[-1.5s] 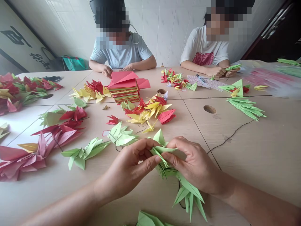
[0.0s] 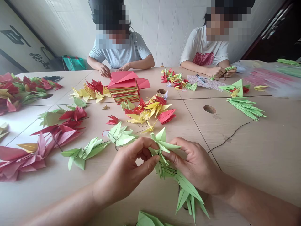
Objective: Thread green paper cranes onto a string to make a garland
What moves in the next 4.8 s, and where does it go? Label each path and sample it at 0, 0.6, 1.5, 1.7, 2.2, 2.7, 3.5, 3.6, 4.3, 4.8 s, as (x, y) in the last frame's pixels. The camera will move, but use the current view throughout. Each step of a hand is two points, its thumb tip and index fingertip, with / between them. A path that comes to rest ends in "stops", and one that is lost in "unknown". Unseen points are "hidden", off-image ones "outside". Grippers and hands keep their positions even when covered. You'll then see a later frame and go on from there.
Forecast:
left hand: (158, 156)/(157, 153) (157, 158)/(154, 156) (157, 150)/(152, 161) (157, 151)/(150, 160) (156, 154)/(148, 163) (158, 154)/(149, 161) (155, 161)/(153, 158) (154, 161)/(152, 159) (151, 163)/(152, 159) (150, 165)/(153, 161)
right hand: (163, 150)/(168, 160) (162, 153)/(174, 166) (159, 157)/(167, 166) (160, 158)/(167, 166) (161, 158)/(177, 170) (163, 156)/(174, 169) (164, 155)/(174, 167) (163, 155)/(174, 166) (164, 157)/(176, 170) (162, 158)/(175, 171)

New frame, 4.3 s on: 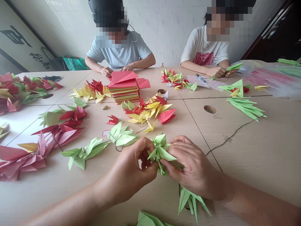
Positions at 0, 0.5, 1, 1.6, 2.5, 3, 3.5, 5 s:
green paper crane garland on black string: (169, 171) (170, 172) (170, 171) (170, 171) (171, 172) (172, 171) (175, 167) (170, 159)
left hand: (152, 163)/(152, 159) (150, 165)/(153, 161) (151, 163)/(153, 158) (152, 165)/(153, 156) (153, 167)/(156, 160) (159, 152)/(154, 155) (153, 148)/(152, 142) unknown
right hand: (164, 157)/(176, 170) (162, 158)/(176, 171) (164, 158)/(177, 167) (165, 156)/(180, 168) (162, 157)/(182, 168) (164, 152)/(174, 165) (163, 143)/(164, 150) (162, 137)/(163, 139)

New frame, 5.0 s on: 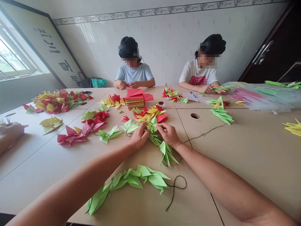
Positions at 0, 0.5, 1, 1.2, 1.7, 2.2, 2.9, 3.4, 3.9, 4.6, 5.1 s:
green paper crane garland on black string: (159, 140) (160, 139) (159, 140) (159, 140) (159, 138) (157, 135) (157, 136) (151, 134) (149, 135) (149, 135) (147, 134)
right hand: (155, 125)/(156, 128) (155, 125)/(156, 128) (155, 125)/(157, 129) (155, 125)/(158, 131) (154, 135)/(155, 135) (154, 128)/(156, 133) (153, 127)/(155, 134) (151, 133)/(151, 132) (149, 136)/(153, 138) (147, 137)/(148, 135) (152, 130)/(155, 135)

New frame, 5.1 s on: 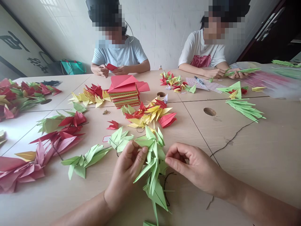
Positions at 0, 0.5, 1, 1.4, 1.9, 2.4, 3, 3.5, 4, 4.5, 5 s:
green paper crane garland on black string: (154, 168) (158, 170) (160, 171) (161, 174) (165, 177) (164, 177) (163, 176) (164, 178) (165, 179) (166, 180) (166, 181)
left hand: (149, 146)/(144, 155) (159, 155)/(155, 159) (159, 162)/(162, 158) (158, 166)/(166, 161) (164, 173)/(161, 167) (168, 175)/(167, 159) (164, 168)/(161, 162) (165, 172)/(164, 168) (164, 176)/(170, 172) (167, 183)/(169, 174) (170, 182)/(162, 179)
right hand: (164, 159)/(168, 166) (164, 159)/(167, 154) (163, 159)/(165, 163) (163, 165)/(168, 168) (162, 172)/(172, 174) (162, 172)/(175, 174) (161, 171)/(171, 174) (165, 173)/(178, 170) (169, 177)/(175, 172) (169, 179)/(175, 172) (169, 180)/(175, 175)

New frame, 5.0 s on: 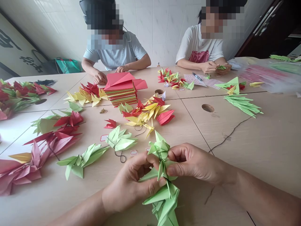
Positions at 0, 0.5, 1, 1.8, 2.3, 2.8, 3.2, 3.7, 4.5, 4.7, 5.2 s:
green paper crane garland on black string: (163, 179) (162, 179) (163, 179) (163, 179) (163, 179) (163, 178) (163, 178) (161, 176) (160, 167) (161, 165) (162, 163)
left hand: (168, 180)/(160, 177) (169, 180)/(159, 173) (166, 177)/(159, 171) (165, 175)/(158, 167) (159, 180)/(159, 167) (166, 171)/(157, 172) (165, 165)/(158, 167) (159, 158)/(156, 162) (153, 152)/(146, 134) (154, 155)/(151, 138) (148, 152)/(151, 138)
right hand: (167, 178)/(173, 172) (165, 181)/(175, 175) (168, 182)/(174, 177) (165, 182)/(175, 177) (167, 178)/(177, 175) (170, 180)/(181, 175) (166, 180)/(177, 177) (164, 177)/(166, 173) (166, 172)/(166, 161) (161, 171)/(161, 157) (167, 158)/(165, 158)

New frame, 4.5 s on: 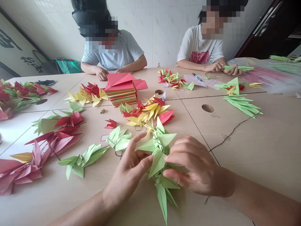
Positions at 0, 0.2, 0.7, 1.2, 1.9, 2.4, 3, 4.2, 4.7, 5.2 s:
left hand: (153, 152)/(146, 134) (154, 155)/(151, 138) (148, 152)/(151, 138) (156, 155)/(149, 136) (164, 172)/(152, 140) (162, 170)/(152, 140) (160, 166)/(150, 141) (162, 163)/(154, 159) (163, 165)/(154, 160) (162, 166)/(154, 163)
right hand: (166, 171)/(165, 161) (161, 171)/(161, 157) (166, 158)/(165, 158) (171, 157)/(166, 158) (161, 163)/(164, 167) (161, 172)/(162, 169) (159, 171)/(161, 168) (163, 165)/(164, 166) (166, 165)/(168, 170) (170, 165)/(172, 174)

